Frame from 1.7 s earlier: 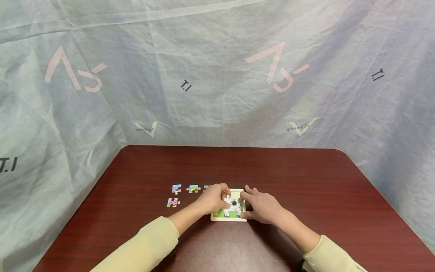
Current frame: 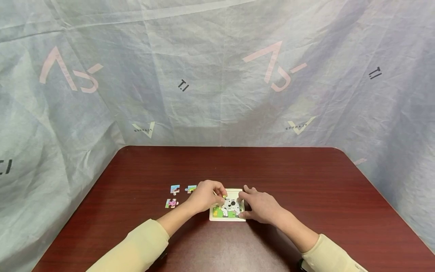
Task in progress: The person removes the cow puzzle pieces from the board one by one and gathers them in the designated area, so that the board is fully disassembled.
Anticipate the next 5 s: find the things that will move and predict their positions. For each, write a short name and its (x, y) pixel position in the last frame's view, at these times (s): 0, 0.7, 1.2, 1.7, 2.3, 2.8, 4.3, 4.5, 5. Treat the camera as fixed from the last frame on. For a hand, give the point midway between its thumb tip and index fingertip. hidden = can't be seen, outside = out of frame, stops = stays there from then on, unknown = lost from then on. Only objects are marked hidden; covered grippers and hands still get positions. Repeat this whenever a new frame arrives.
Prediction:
white cow body puzzle piece: (226, 202) (225, 203) (226, 203) (227, 203) (225, 200) (205, 194) (190, 202) stops
left hand: (228, 200) (226, 200) (230, 199) (231, 199) (226, 194) (206, 188) (191, 197) stops

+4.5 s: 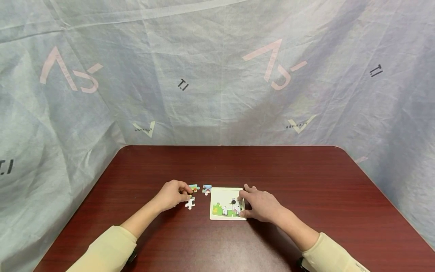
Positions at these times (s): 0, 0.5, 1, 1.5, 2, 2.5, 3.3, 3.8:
left hand: (192, 196) (194, 195) (203, 195) (218, 195) (235, 199) (238, 203) stops

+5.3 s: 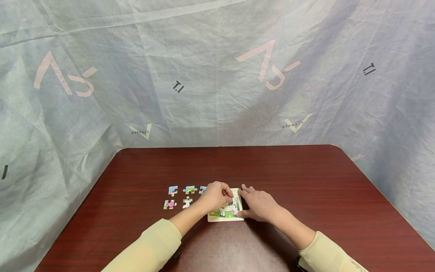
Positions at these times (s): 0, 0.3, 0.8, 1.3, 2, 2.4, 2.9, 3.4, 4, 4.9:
white puzzle piece with black spot: (234, 202) (234, 202) (232, 202) (223, 196) (202, 196) (200, 199) (201, 203) (201, 204) (201, 205) hidden
left hand: (234, 200) (234, 200) (232, 199) (222, 193) (202, 194) (198, 197) (201, 201) (202, 202) (206, 199) (218, 205)

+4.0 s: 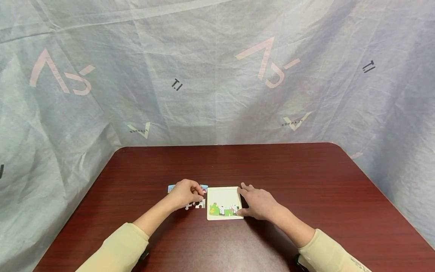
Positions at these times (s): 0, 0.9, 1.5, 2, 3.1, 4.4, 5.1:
left hand: (205, 198) (217, 204) (219, 208) (219, 209) (220, 209) (221, 209) (218, 205)

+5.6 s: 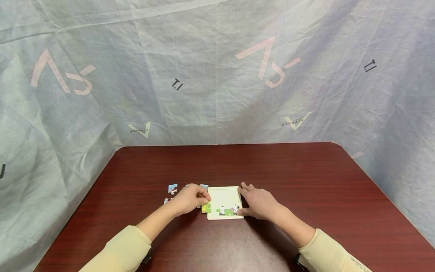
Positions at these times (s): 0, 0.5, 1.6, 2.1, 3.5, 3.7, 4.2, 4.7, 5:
green and yellow corner puzzle piece: (206, 208) (189, 208) (167, 215) (165, 220) stops
left hand: (211, 202) (193, 201) (171, 210) (170, 214) (201, 202) (208, 201) (219, 202) (224, 209) (224, 211)

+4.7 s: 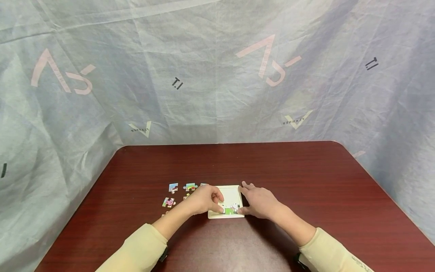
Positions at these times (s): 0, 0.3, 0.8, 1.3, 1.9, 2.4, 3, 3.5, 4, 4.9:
green puzzle piece with cow leg: (226, 210) (226, 211) (226, 210) (226, 210) (226, 211) (225, 210) (217, 209) (206, 205) (193, 211) (187, 215)
left hand: (225, 208) (225, 210) (225, 211) (224, 211) (224, 210) (222, 208) (217, 204) (204, 202) (192, 207) (186, 212)

